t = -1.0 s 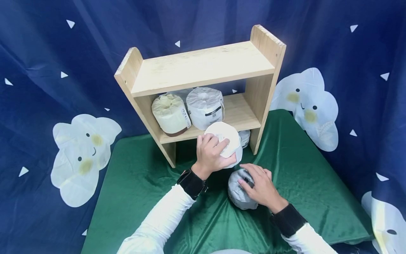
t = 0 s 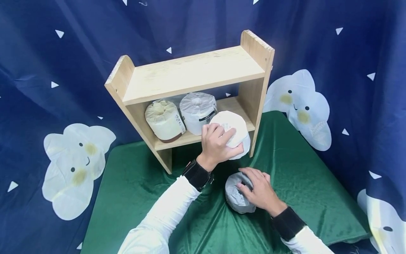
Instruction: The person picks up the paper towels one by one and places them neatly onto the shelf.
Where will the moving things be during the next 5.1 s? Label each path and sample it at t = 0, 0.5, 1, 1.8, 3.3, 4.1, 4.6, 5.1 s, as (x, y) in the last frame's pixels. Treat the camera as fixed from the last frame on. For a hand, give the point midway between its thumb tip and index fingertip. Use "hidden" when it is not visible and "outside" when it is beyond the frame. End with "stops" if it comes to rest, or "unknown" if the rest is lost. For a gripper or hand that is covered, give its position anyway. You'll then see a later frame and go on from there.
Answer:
white wrapped paper roll: (230, 134) (234, 129) (236, 123) (236, 116) (235, 109) stops
left hand: (238, 136) (244, 128) (248, 122) (249, 112) (249, 100) (251, 101) (248, 103) (238, 118)
right hand: (239, 179) (241, 178) (243, 179) (242, 179) (246, 181) (246, 177) (243, 167) (239, 159)

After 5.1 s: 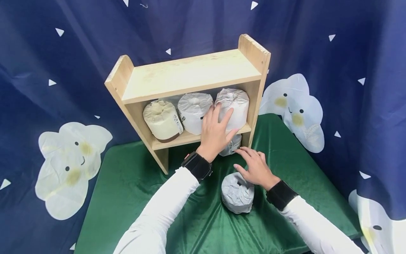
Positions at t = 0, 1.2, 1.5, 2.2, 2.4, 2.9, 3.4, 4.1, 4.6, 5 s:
left hand: (235, 119) (200, 158) (191, 166) (194, 172) stops
right hand: (235, 159) (224, 143) (223, 139) (222, 139) (223, 139) (223, 139) (225, 142) (226, 149) (227, 152) (229, 153)

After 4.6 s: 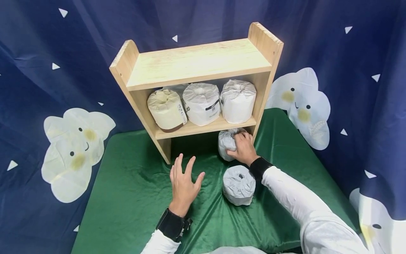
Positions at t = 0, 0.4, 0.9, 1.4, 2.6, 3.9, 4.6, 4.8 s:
gray wrapped paper roll with label: (232, 143) (234, 145) (235, 147) (236, 147) (240, 147) (241, 139) (241, 134) (242, 133)
right hand: (231, 145) (233, 147) (234, 151) (236, 152) (241, 154) (242, 147) (243, 143) (243, 142)

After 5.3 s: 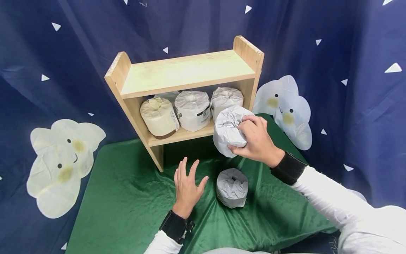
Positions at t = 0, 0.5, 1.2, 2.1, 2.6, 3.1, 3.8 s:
gray wrapped paper roll with label: (233, 131) (235, 124) (232, 113) (233, 105) (236, 94) (237, 82) (236, 67)
right hand: (236, 139) (237, 133) (236, 121) (237, 109) (241, 97) (241, 83) (242, 68)

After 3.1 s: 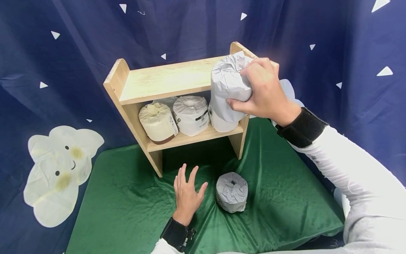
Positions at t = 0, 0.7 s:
gray wrapped paper roll with label: (233, 87) (232, 72)
right hand: (237, 88) (238, 73)

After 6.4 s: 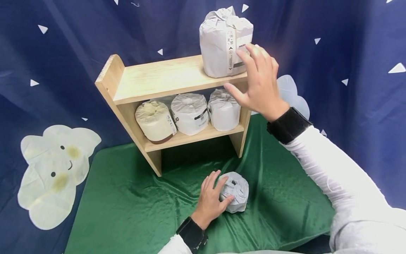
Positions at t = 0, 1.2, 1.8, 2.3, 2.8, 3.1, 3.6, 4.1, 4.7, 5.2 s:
gray wrapped paper roll: (233, 192) (233, 192) (233, 191) (232, 192) (233, 192) (232, 193) (230, 193) (227, 190) (223, 186) (219, 182)
left hand: (231, 189) (247, 200) (247, 201) (244, 195) (243, 192) (242, 193) (240, 195) (238, 191) (233, 186) (230, 182)
right hand: (233, 68) (250, 142) (254, 172) (252, 178) (250, 180) (249, 181) stops

